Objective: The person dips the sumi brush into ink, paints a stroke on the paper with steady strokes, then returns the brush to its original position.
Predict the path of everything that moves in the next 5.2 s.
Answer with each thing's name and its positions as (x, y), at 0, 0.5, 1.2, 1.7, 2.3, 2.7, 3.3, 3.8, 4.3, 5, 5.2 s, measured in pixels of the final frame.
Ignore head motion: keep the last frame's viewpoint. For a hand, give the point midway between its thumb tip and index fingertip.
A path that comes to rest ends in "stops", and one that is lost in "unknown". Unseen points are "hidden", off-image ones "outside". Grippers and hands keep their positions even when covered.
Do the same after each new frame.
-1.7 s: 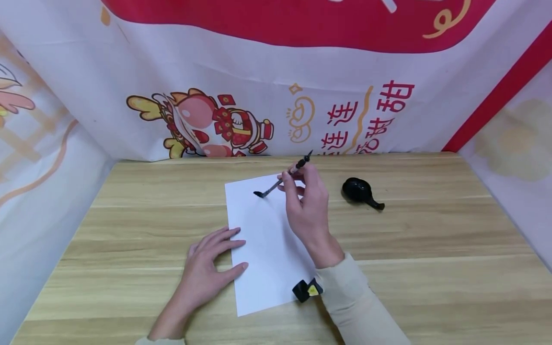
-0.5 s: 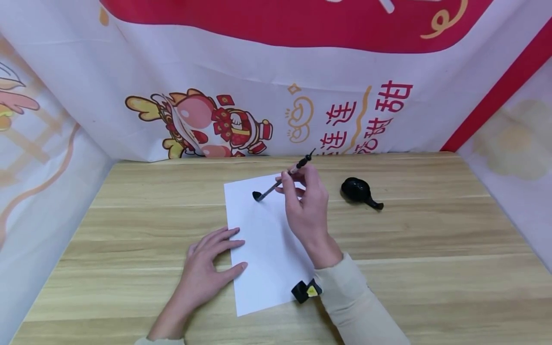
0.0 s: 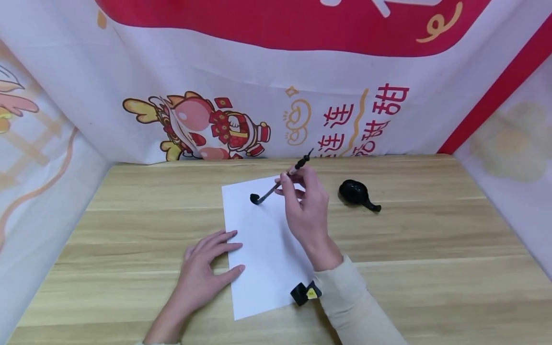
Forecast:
sumi calligraphy brush: (282, 181) (284, 180) (286, 179) (290, 177) (293, 176) (295, 175) (299, 174) (304, 172) (308, 171) (312, 170) (314, 170)
right hand: (279, 174) (281, 174) (283, 173) (288, 171) (290, 170) (292, 169) (296, 167) (303, 166) (307, 165) (311, 163) (313, 163)

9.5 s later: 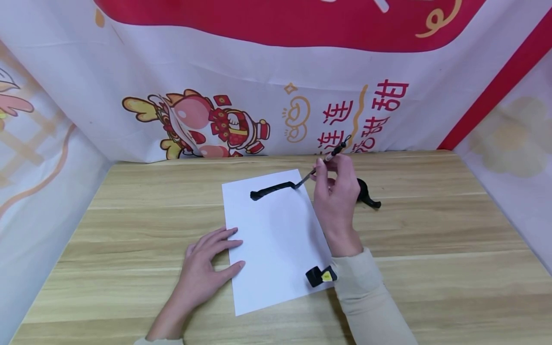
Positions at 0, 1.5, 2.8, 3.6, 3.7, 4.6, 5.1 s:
sumi calligraphy brush: (318, 167) (338, 158) (334, 158) (333, 158) (335, 157) (394, 178) (417, 189)
right hand: (317, 158) (338, 151) (334, 149) (332, 150) (334, 151) (388, 172) (411, 184)

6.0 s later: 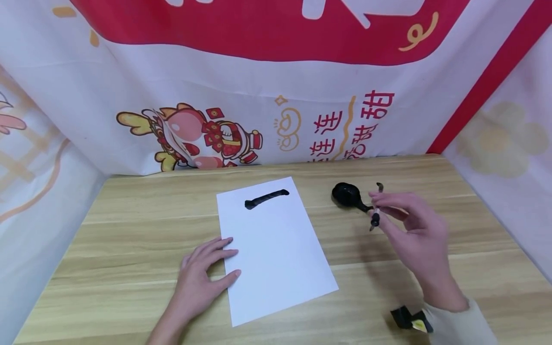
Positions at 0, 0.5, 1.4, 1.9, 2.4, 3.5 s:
sumi calligraphy brush: (378, 204) (373, 207) (355, 246) (357, 247) (364, 241) (365, 242)
right hand: (372, 209) (369, 212) (343, 258) (344, 257) (350, 252) (356, 244)

